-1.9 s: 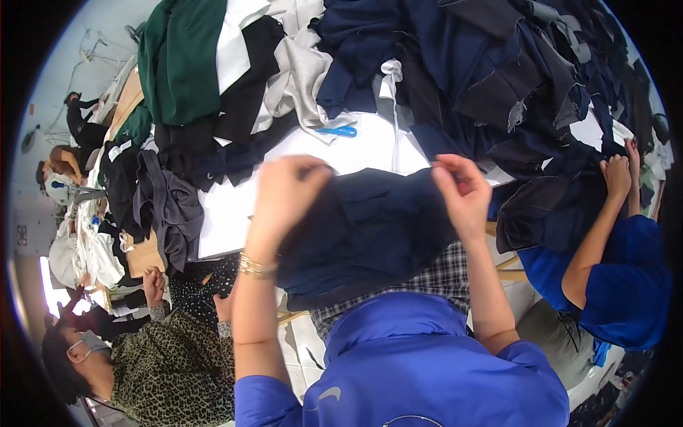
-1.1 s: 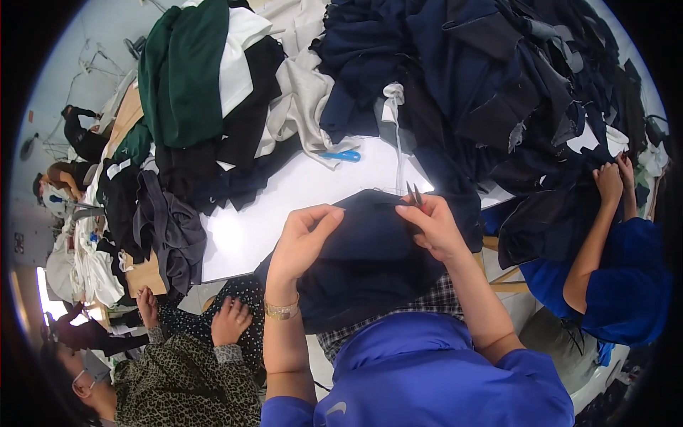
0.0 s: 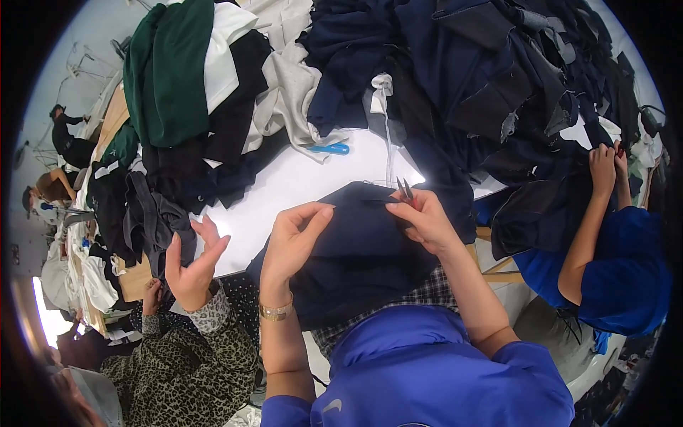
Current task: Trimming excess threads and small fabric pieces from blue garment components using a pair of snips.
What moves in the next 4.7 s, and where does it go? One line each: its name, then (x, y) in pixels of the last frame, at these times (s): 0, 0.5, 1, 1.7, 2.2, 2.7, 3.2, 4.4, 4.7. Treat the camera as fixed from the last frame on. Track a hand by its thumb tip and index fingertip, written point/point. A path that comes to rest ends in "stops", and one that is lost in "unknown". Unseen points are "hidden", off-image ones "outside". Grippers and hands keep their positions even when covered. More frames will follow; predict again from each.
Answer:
navy blue garment piece: (361, 248) (377, 245) (360, 247) (347, 246) (351, 249) (370, 242) (359, 240) (366, 237) (368, 231)
red-handled thread snips: (406, 193) (452, 175) (385, 202) (375, 224) (382, 214) (475, 191) (482, 194) (432, 200) (492, 166)
left hand: (329, 211)/(335, 214) (340, 228)/(339, 227) (335, 215)/(341, 222) (339, 217)/(346, 210) (315, 230)/(330, 226) (261, 284)/(278, 280) (75, 157)/(86, 147) (349, 189)/(356, 182) (290, 162)/(310, 148)
right hand: (389, 204)/(391, 204) (423, 179)/(418, 170) (367, 216)/(364, 207) (373, 219)/(360, 193) (383, 215)/(372, 190) (455, 183)/(453, 177) (466, 189)/(473, 178) (416, 201)/(423, 188) (469, 160)/(468, 157)

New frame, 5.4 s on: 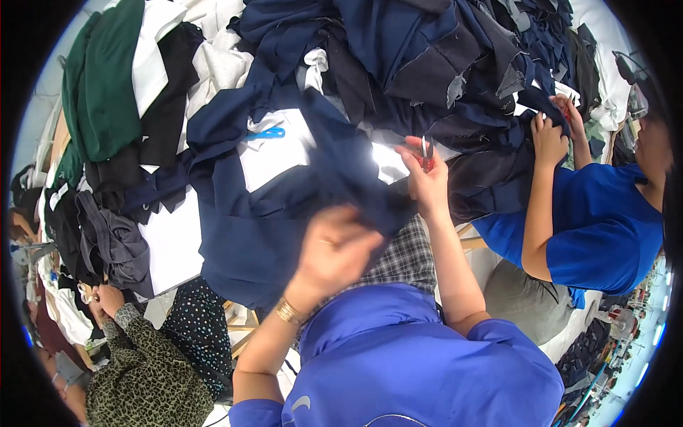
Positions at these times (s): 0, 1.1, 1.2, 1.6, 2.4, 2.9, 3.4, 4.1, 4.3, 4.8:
navy blue garment piece: (299, 213) (325, 212) (321, 212) (334, 210) (320, 218) (368, 224) (347, 222) (306, 235) (310, 245) (306, 233)
red-handled thread snips: (426, 156) (453, 141) (448, 148) (413, 168) (444, 173) (447, 178) (387, 162) (358, 174) (322, 194) (341, 182)
left hand: (358, 239)/(367, 236) (279, 168)/(270, 172) (278, 175)/(263, 175) (332, 167)/(329, 147) (419, 236)/(425, 223) (381, 198)/(383, 181) (325, 191)/(324, 187) (291, 231)/(288, 222) (298, 231)/(295, 221) (288, 217)/(289, 214)
right hand: (406, 152)/(408, 141) (429, 134)/(433, 135) (423, 141)/(427, 138) (395, 169)/(398, 162) (451, 155)/(424, 161) (428, 178)/(433, 171) (368, 185)/(362, 167) (330, 184)/(326, 176) (304, 222)/(294, 201) (324, 204)/(325, 195)

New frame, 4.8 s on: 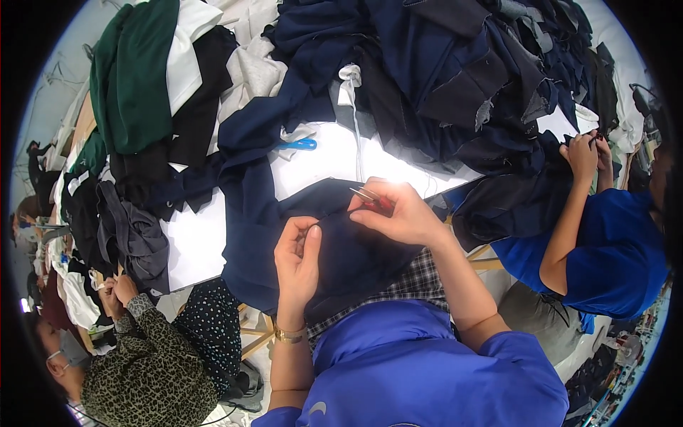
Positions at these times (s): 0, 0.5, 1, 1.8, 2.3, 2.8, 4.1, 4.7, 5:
red-handled thread snips: (374, 200) (373, 196) (345, 234) (376, 201) (367, 259) (380, 211) hidden (351, 217) (349, 217)
left hand: (320, 229)/(321, 226) (322, 223)/(324, 219) (319, 236)/(317, 239) (333, 228)/(334, 220) (310, 228)/(314, 234) (329, 223)/(328, 211) (324, 222)/(334, 214) (333, 230)/(331, 214) (333, 228)/(332, 212)
right hand: (356, 220)/(357, 211) (357, 214)/(358, 206) (339, 232)/(338, 224) (355, 219)/(352, 214) (348, 248)/(345, 230) (355, 213)/(350, 205) unknown

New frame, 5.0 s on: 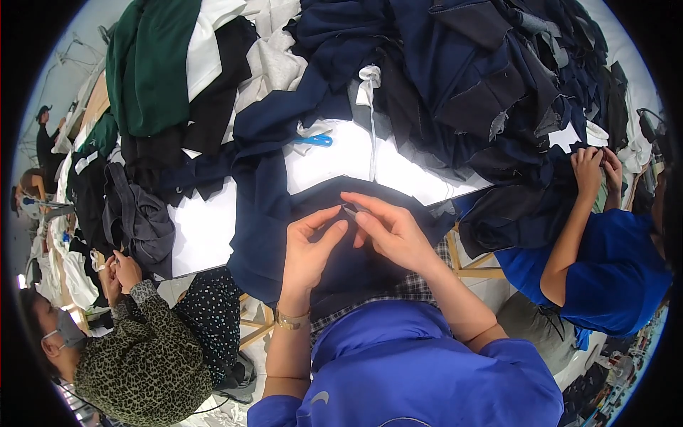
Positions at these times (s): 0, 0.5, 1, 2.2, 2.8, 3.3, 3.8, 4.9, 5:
red-handled thread snips: (361, 216) (367, 224) (381, 213) (371, 227) (371, 228) (372, 226) (377, 222) (374, 230) (374, 231)
right hand: (359, 217)/(344, 190) (364, 215)/(346, 192) (388, 194)/(363, 178) (377, 206)/(351, 199) (378, 207)/(352, 200) (378, 205)/(352, 196) (380, 208)/(362, 186) unknown

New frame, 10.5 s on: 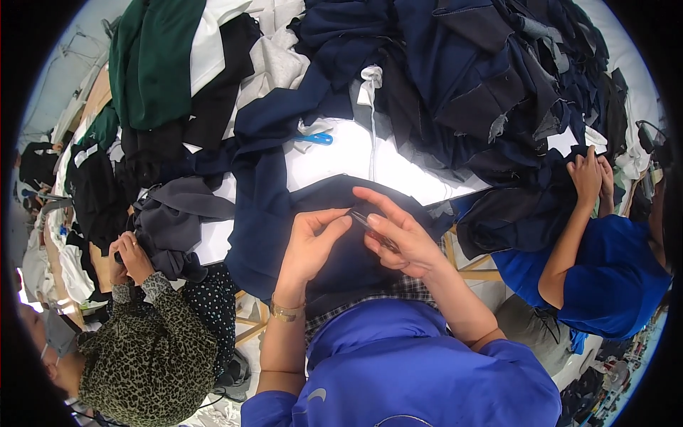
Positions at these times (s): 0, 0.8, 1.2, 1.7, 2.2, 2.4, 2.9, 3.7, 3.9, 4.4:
navy blue garment piece: (341, 251) (345, 250) (346, 249) (344, 248) (351, 249) (350, 249) (352, 248) (351, 245) (351, 245) (358, 253)
red-handled thread snips: (374, 230) (397, 205) (395, 204) (375, 216) (375, 222) (376, 222) (379, 217) (404, 210) (395, 216) (377, 222)
left hand: (347, 219)/(355, 212) (348, 218)/(351, 214) (350, 214)/(353, 207) (350, 214)/(354, 205) (354, 212)/(358, 201) (355, 213)/(359, 201) (359, 213)/(362, 201) (344, 208)/(348, 199) (347, 212)/(351, 199) (356, 218)/(354, 202)
right hand: (373, 218)/(358, 194) (367, 215)/(372, 208) (389, 201)/(381, 184) (380, 206)/(370, 203) (385, 204)/(366, 196) (385, 203)/(365, 195) (388, 199)/(368, 188) (378, 211)/(388, 205) (368, 222)/(379, 197) (362, 219)/(359, 200)

